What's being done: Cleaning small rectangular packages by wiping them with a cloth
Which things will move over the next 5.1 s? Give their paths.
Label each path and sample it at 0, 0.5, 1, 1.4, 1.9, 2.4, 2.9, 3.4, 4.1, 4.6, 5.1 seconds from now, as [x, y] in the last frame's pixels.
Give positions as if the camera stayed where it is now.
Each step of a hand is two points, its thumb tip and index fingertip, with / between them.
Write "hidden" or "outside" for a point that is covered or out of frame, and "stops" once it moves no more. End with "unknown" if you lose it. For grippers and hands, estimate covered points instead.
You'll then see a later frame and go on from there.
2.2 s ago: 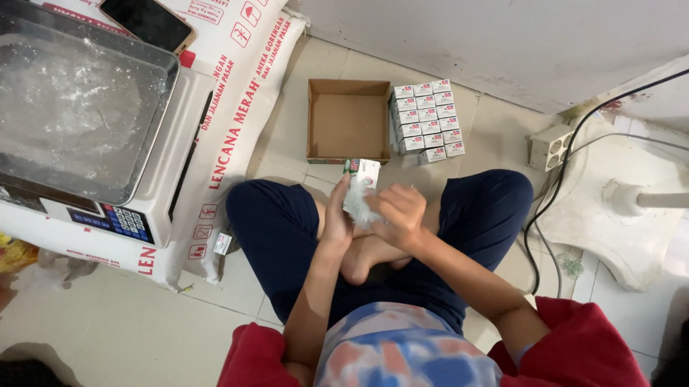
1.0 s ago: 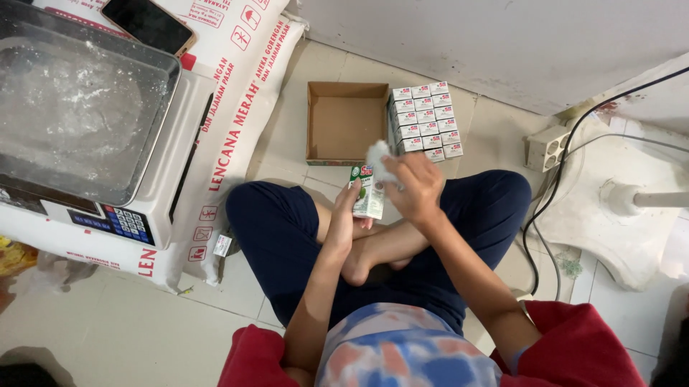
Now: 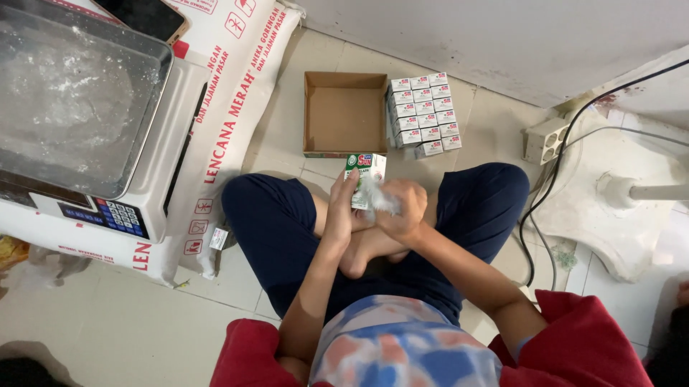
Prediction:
small green and white carton: [365, 180] [366, 186] [370, 187] [368, 183] [362, 171] [348, 165] [342, 134] [336, 148] [351, 155] [359, 171] [366, 168]
fluffy pale blue cloth: [379, 197] [396, 165] [400, 162] [397, 155] [381, 164] [360, 202] [418, 137] [353, 151] [361, 188] [378, 157] [386, 151]
left hand: [357, 169]/[368, 166] [363, 170]/[371, 160] [366, 172]/[379, 165] [363, 171]/[370, 160] [359, 152]/[370, 158] [342, 151]/[343, 141] [323, 124]/[333, 93] [317, 149]/[323, 111] [346, 153]/[351, 123] [351, 158]/[356, 129] [362, 158]/[363, 129]
right hand: [378, 189]/[381, 190] [393, 159]/[401, 167] [404, 158]/[408, 168] [397, 151]/[405, 157] [378, 164]/[387, 160] [358, 204]/[362, 198] [432, 121]/[440, 122] [368, 162]/[341, 154] [360, 201]/[356, 196] [382, 162]/[378, 158] [391, 160]/[393, 154]

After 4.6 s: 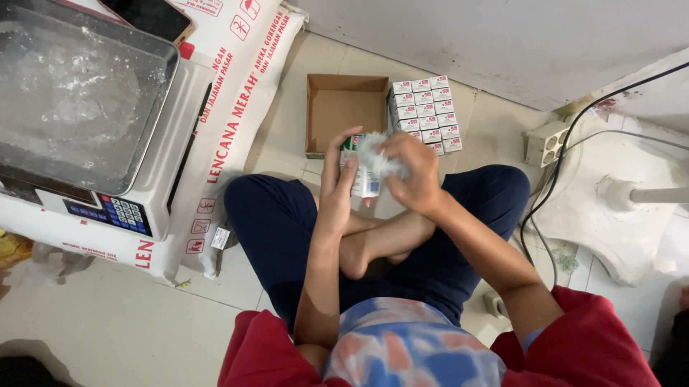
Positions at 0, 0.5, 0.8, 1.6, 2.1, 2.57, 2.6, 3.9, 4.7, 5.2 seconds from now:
small green and white carton: [362, 170] [368, 167] [369, 173] [367, 171] [362, 164] [373, 184] [373, 183] [330, 143] [340, 126] [357, 139]
fluffy pale blue cloth: [380, 157] [388, 152] [384, 151] [381, 145] [367, 200] [357, 156] [356, 154] [325, 127] [330, 143] [354, 153]
left hand: [354, 156]/[359, 129] [365, 157]/[365, 130] [363, 161]/[365, 140] [354, 160]/[356, 136] [350, 155]/[353, 132] [360, 166]/[363, 139] [358, 167]/[362, 142] [325, 131]/[333, 104] [322, 115]/[332, 101] [344, 128]/[351, 112]
right hand: [384, 161]/[380, 157] [393, 160]/[395, 155] [384, 158]/[387, 158] [376, 144]/[390, 133] [359, 211]/[377, 206] [360, 179]/[375, 173] [362, 169]/[376, 164] [315, 123]/[342, 138] [323, 146]/[339, 149] [348, 162]/[364, 155]

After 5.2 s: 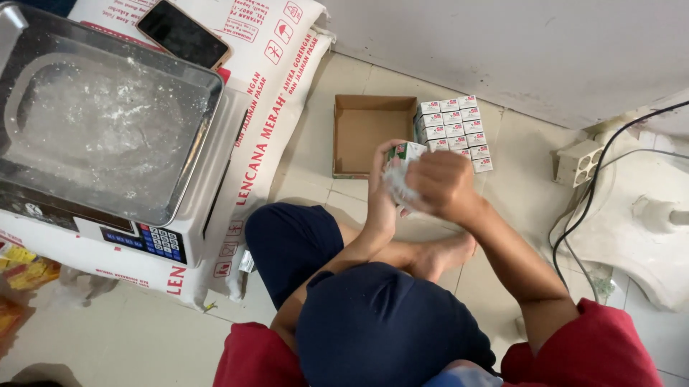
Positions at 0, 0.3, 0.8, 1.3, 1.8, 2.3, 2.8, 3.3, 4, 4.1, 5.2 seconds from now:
small green and white carton: [404, 169] [406, 171] [423, 175] [413, 163] [416, 172] [418, 172] [392, 161] [394, 160] [399, 161] [405, 160] [395, 158]
fluffy pale blue cloth: [402, 184] [404, 182] [431, 142] [411, 193] [422, 136] [430, 133] [410, 171] [400, 173] [415, 181] [409, 171] [416, 165]
left hand: [391, 158]/[397, 142] [397, 167]/[400, 147] [408, 166]/[409, 145] [397, 153]/[400, 136] [400, 160]/[403, 142] [403, 157]/[406, 141] [375, 152]/[381, 135] [377, 152]/[379, 136] [382, 150]/[388, 134] [392, 151]/[394, 136] [384, 152]/[383, 137]
right hand: [397, 194]/[411, 185] [402, 195]/[409, 182] [424, 149]/[444, 150] [410, 209]/[414, 198] [414, 148]/[433, 152] [424, 136]/[447, 147] [395, 174]/[408, 170] [395, 175]/[402, 173] [404, 177]/[417, 180] [402, 166]/[413, 169] [410, 162]/[416, 163]

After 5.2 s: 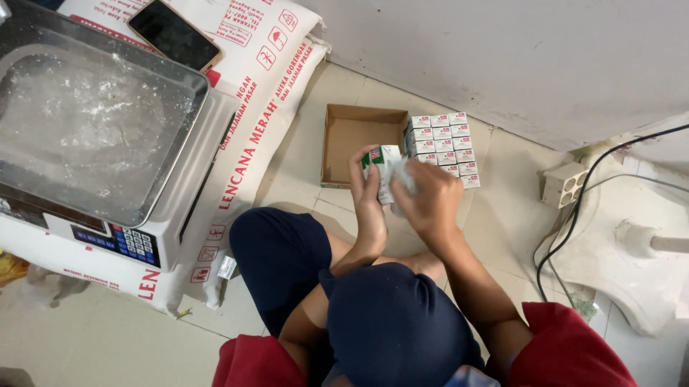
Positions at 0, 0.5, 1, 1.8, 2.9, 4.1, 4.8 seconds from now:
small green and white carton: [382, 172] [395, 175] [411, 195] [403, 200] [366, 136] [380, 139] [371, 153]
fluffy pale blue cloth: [403, 181] [401, 185] [417, 154] [416, 169] [371, 163] [406, 122] [367, 145]
left hand: [370, 166]/[371, 151] [385, 165]/[384, 148] [400, 179]/[404, 162] [391, 183]/[393, 167] [344, 141]/[357, 117] [371, 117]/[387, 104] [358, 136]/[370, 123]
right hand: [397, 177]/[403, 178] [397, 176]/[403, 186] [410, 145]/[418, 150] [411, 157]/[422, 175] [364, 158]/[380, 172] [403, 110]/[414, 138] [368, 143]/[380, 157]

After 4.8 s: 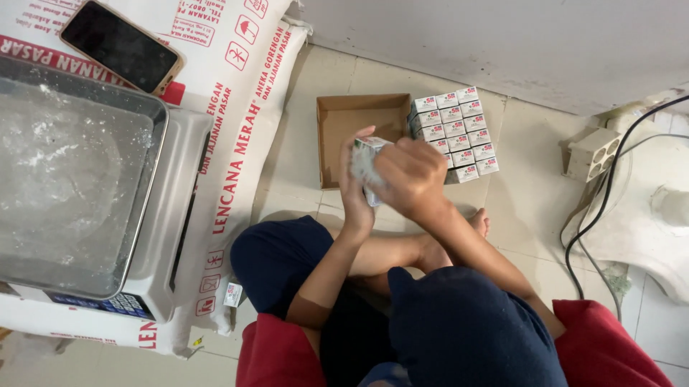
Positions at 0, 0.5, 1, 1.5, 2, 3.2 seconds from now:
small green and white carton: [371, 171] [366, 179] [362, 166] [372, 175] [367, 165] [371, 157]
fluffy pale blue cloth: [366, 164] [376, 163] [356, 194] [369, 164] [384, 163] [367, 182]
left hand: [354, 154]/[365, 134] [344, 162]/[354, 145] [339, 157]/[352, 141] [346, 159]/[356, 142] [344, 151]/[354, 135] [347, 162]/[376, 137]
right hand: [366, 164]/[383, 175] [375, 157]/[389, 175] [353, 189]/[371, 201] [368, 156]/[386, 173] [376, 155]/[393, 167] [363, 172]/[392, 194]

